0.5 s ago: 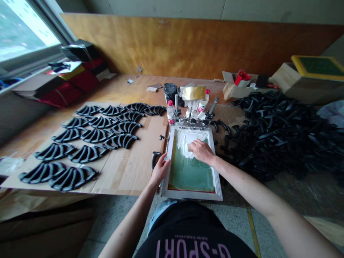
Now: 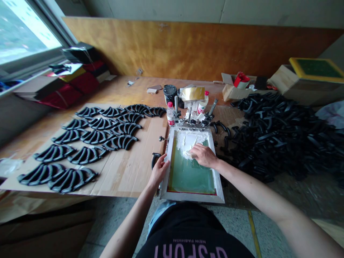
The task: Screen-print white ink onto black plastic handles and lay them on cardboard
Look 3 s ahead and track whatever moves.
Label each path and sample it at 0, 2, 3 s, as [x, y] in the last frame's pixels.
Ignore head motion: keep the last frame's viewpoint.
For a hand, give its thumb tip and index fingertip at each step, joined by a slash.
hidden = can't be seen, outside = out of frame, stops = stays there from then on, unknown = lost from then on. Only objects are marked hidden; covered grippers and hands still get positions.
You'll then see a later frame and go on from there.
aluminium printing screen frame: [192, 165] [203, 129] [196, 159]
small wooden squeegee: [193, 152] [198, 119] [198, 119]
left hand: [170, 161]/[167, 155] [153, 143]/[153, 145] [162, 147]/[167, 146]
right hand: [192, 153]/[189, 153] [203, 150]/[202, 151] [217, 141]/[214, 140]

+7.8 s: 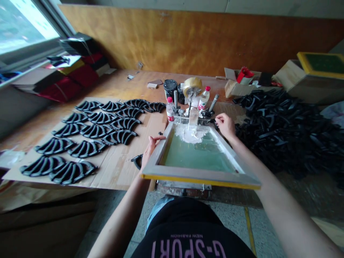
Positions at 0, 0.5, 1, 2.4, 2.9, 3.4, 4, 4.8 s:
aluminium printing screen frame: [196, 151] [193, 123] [193, 123] [197, 151] [202, 140] [197, 153] [189, 160] [190, 161]
small wooden squeegee: [193, 117] [193, 117] [193, 117] [193, 117] [193, 117] [193, 117] [189, 140] [190, 127]
black plastic handle: hidden [188, 147] [133, 170] [130, 168] stops
left hand: [155, 140]/[166, 143] [179, 153]/[183, 154] [134, 167]/[138, 175] [155, 139]/[164, 140] [155, 129]/[162, 128] [156, 139]/[164, 142] [167, 158]/[166, 152] [163, 153]/[164, 148]
right hand: [213, 121]/[212, 118] [192, 153]/[191, 151] [230, 168]/[223, 166] unknown

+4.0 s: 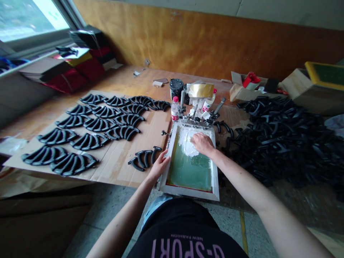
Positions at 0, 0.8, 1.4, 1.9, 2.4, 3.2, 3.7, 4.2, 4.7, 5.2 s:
aluminium printing screen frame: [191, 161] [194, 162] [214, 126] [214, 126] [214, 126] [192, 161] [191, 161] [192, 162] [215, 129] [227, 121]
small wooden squeegee: [193, 140] [195, 128] [198, 111] [198, 111] [198, 111] [196, 126] [198, 150] [194, 134] [197, 111] [197, 111]
black plastic handle: hidden hidden [192, 147] [127, 171] [129, 167] stops
black plastic handle: hidden hidden hidden hidden [199, 147] hidden hidden hidden [195, 148] [169, 157]
left hand: [170, 157]/[168, 151] [167, 152]/[168, 147] [176, 140]/[183, 143] [131, 169]/[140, 173] [146, 144]/[148, 150] [169, 161]/[166, 152] [168, 161]/[168, 155] [168, 159]/[167, 153] [161, 119]/[170, 121] [163, 157]/[170, 162]
right hand: [195, 143]/[194, 142] [197, 130]/[196, 120] [197, 152]/[195, 149] [222, 163]/[217, 160] [203, 151]/[200, 148] [202, 131]/[202, 120] [199, 150]/[197, 153] [194, 138]/[191, 131] [211, 141]/[210, 138] [173, 161]/[171, 159]

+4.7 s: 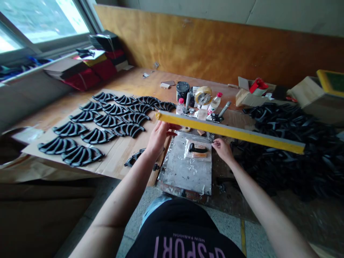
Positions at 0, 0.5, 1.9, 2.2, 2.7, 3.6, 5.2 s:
aluminium printing screen frame: [218, 130] [232, 125] stops
black plastic handle: [156, 152] [156, 152] [156, 152] [152, 151] [152, 150] [154, 145] hidden
black plastic handle: [149, 155] [149, 155] [149, 155] [145, 153] [145, 150] [146, 143] hidden
black plastic handle: [143, 157] [143, 157] [143, 157] [139, 155] [139, 151] [139, 145] hidden
black plastic handle: [134, 158] [134, 158] [134, 158] [132, 157] [132, 154] [130, 149] hidden
black plastic handle: [198, 149] [171, 156] [152, 147] [152, 147] [153, 146] [153, 139] hidden
left hand: [166, 118]/[175, 120] [166, 155]/[172, 161] [136, 160]/[134, 157] [138, 153]/[133, 157] [136, 150]/[132, 153] [145, 144]/[142, 144] [151, 145]/[147, 142]
right hand: [213, 143]/[213, 140] [174, 160]/[173, 158] [147, 155]/[149, 151] [145, 153]/[149, 151] [147, 151]/[149, 149] [146, 143]/[146, 141] [247, 188]/[263, 185]

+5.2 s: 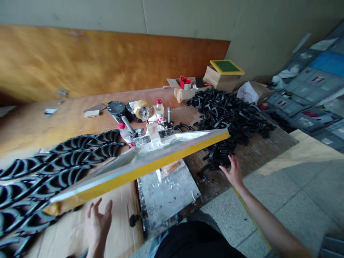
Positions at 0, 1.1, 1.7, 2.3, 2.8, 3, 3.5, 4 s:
aluminium printing screen frame: [153, 156] [153, 156] [153, 156] [172, 179] [171, 180] [171, 180] [171, 182] [172, 146]
small wooden squeegee: [153, 133] [153, 133] [153, 133] [153, 133] [160, 158] [168, 170] [155, 152] [151, 137]
black plastic handle: hidden [211, 150] [164, 169] hidden hidden hidden hidden [166, 168]
left hand: [110, 202]/[102, 201] [120, 204]/[113, 202] [116, 197]/[113, 193] [126, 188]/[136, 183] [144, 192]/[140, 185] [144, 193]/[140, 185] [140, 194]/[136, 185] [104, 170]/[117, 160]
right hand: [219, 166]/[225, 156] [204, 150]/[203, 145] [160, 162]/[153, 159] [186, 140]/[183, 136] [164, 159]/[162, 160] [170, 169]/[170, 173] [158, 155]/[151, 148] [174, 160]/[171, 155]

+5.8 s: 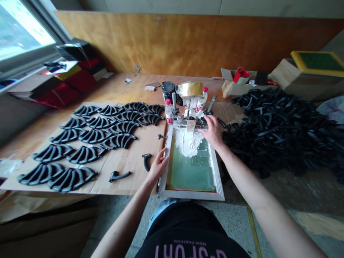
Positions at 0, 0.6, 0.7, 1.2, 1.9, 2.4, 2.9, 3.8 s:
aluminium printing screen frame: [190, 161] [189, 161] [189, 161] [195, 157] [209, 126] [209, 126] [209, 126] [195, 158]
small wooden squeegee: [191, 125] [191, 146] [190, 149] [188, 115] stops
black plastic handle: hidden hidden hidden hidden [166, 162] [154, 164] [136, 167] [136, 167]
black plastic handle: hidden hidden hidden hidden [223, 170] [226, 167] [207, 147] hidden
left hand: [168, 156]/[166, 150] [169, 157]/[166, 151] [169, 157]/[166, 151] [160, 144]/[166, 145] [165, 159]/[171, 166] unknown
right hand: [203, 130]/[203, 120] [196, 149]/[192, 152] [195, 150]/[190, 151] [208, 122]/[207, 117] [181, 167]/[180, 163] [225, 169]/[223, 162] [208, 150]/[206, 146] [217, 140]/[214, 138]

